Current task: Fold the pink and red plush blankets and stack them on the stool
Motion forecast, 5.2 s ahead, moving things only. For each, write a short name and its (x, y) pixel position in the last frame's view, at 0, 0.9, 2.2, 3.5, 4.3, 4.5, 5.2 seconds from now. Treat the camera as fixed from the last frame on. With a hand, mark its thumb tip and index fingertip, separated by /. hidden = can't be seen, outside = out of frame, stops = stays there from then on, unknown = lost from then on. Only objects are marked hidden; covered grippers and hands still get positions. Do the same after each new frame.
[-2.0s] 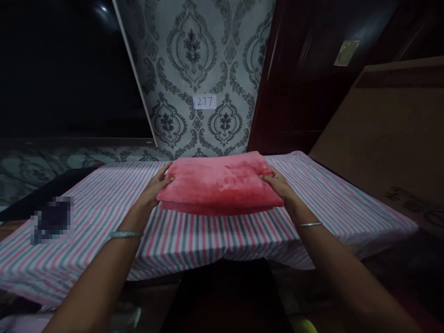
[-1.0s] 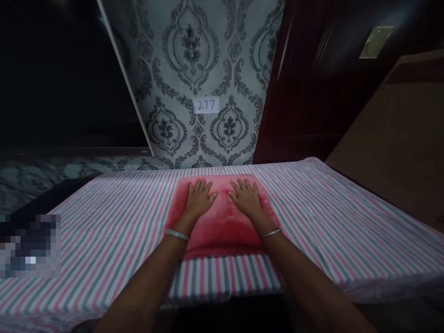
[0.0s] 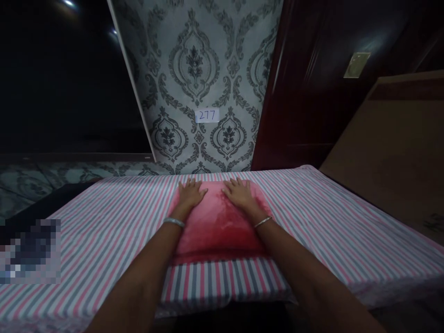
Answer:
left hand: (205, 189)/(200, 183) (221, 212)/(218, 196) (169, 243)/(185, 231) (213, 233)/(208, 215) (174, 252)/(187, 231) (170, 251)/(185, 231) (226, 249)/(228, 228)
right hand: (224, 190)/(225, 183) (225, 213)/(222, 201) (277, 243)/(263, 225) (234, 230)/(234, 213) (274, 247)/(260, 227) (278, 245)/(260, 226) (233, 247)/(227, 227)

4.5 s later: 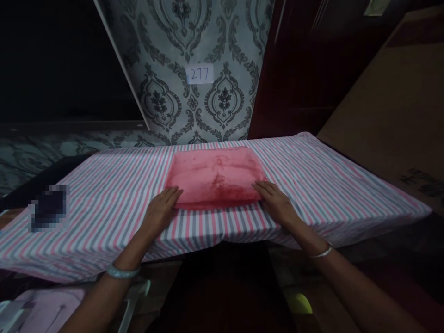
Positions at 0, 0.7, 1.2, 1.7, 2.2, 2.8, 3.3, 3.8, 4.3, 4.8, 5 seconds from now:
pink-red plush blanket: (216, 178) (216, 178) (216, 178) (213, 177) (216, 158) (218, 190) stops
left hand: (169, 208)/(182, 192) (219, 205)/(221, 188) (187, 209)/(188, 191) (170, 205)/(177, 192) (137, 113)/(137, 106) (208, 162)/(206, 155) (194, 164)/(189, 160) (192, 164)/(187, 157) (231, 216)/(232, 196) (230, 217)/(231, 194) (208, 213)/(209, 194)
right hand: (265, 200)/(250, 185) (225, 202)/(220, 188) (247, 205)/(246, 186) (265, 200)/(251, 186) (294, 109)/(290, 94) (223, 158)/(221, 152) (242, 160)/(242, 156) (242, 157)/(243, 152) (208, 168)/(205, 161) (208, 161)/(208, 154) (188, 178)/(181, 170)

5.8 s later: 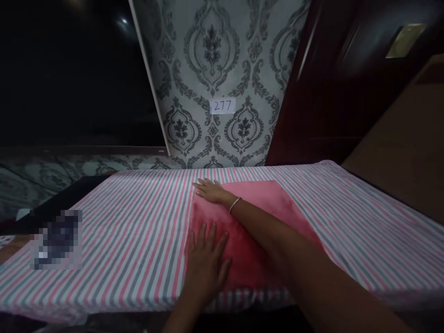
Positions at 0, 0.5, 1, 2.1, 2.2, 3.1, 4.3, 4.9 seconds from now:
left hand: (224, 255)/(228, 233) (241, 242)/(242, 218) (278, 199)/(278, 188) (250, 200)/(254, 192) (249, 200)/(253, 191) (223, 200)/(226, 190) (280, 198)/(279, 188) (224, 180)/(218, 180)
right hand: (195, 192)/(192, 183) (259, 236)/(250, 215) (257, 240)/(248, 220) (233, 240)/(223, 220) (234, 241)/(224, 221) (204, 264)/(194, 237) unknown

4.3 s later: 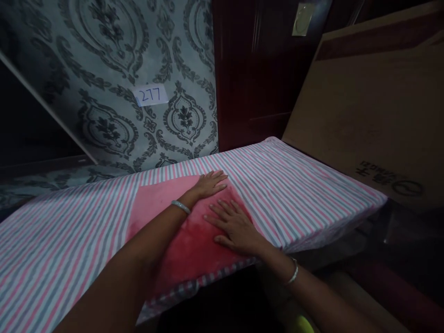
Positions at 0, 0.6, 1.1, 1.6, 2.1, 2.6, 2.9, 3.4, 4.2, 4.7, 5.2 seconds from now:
pink-red plush blanket: (189, 225) (189, 225) (189, 227) (164, 163) (187, 214) stops
left hand: (226, 186)/(227, 176) (168, 181)/(166, 182) (152, 189)/(145, 196) (100, 142)/(93, 133) (123, 269)/(136, 253) (178, 222)/(174, 201) (179, 225)/(175, 205) (209, 268)/(206, 233) (178, 261)/(175, 233) (182, 265)/(176, 236) (173, 263)/(163, 236)

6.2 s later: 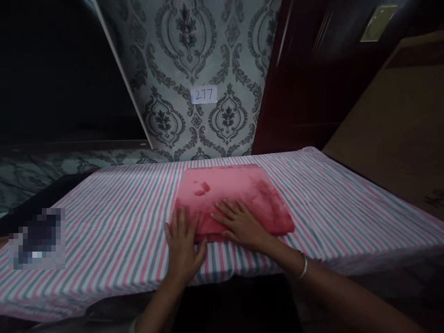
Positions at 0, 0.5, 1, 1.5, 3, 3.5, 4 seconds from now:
left hand: (202, 236)/(201, 214) (228, 182)/(227, 173) (263, 188)/(268, 181) (257, 169)/(255, 167) (194, 207)/(191, 193) (187, 205)/(182, 202) (188, 209)/(183, 202)
right hand: (219, 233)/(210, 214) (217, 234)/(210, 214) (244, 223)/(238, 206) (244, 224)/(238, 207) (271, 207)/(269, 193) (269, 202)/(270, 190) (270, 204)/(271, 198)

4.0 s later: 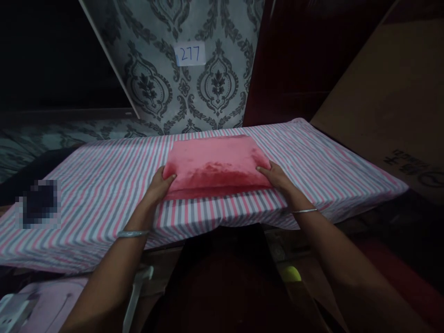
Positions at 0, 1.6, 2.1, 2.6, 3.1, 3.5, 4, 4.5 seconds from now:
right hand: (254, 168)/(255, 164) (264, 173)/(266, 163) (229, 152)/(232, 142) (228, 152)/(231, 143) (223, 151)/(225, 143) (224, 149)/(226, 142) (228, 175)/(225, 162) (225, 184)/(218, 172)

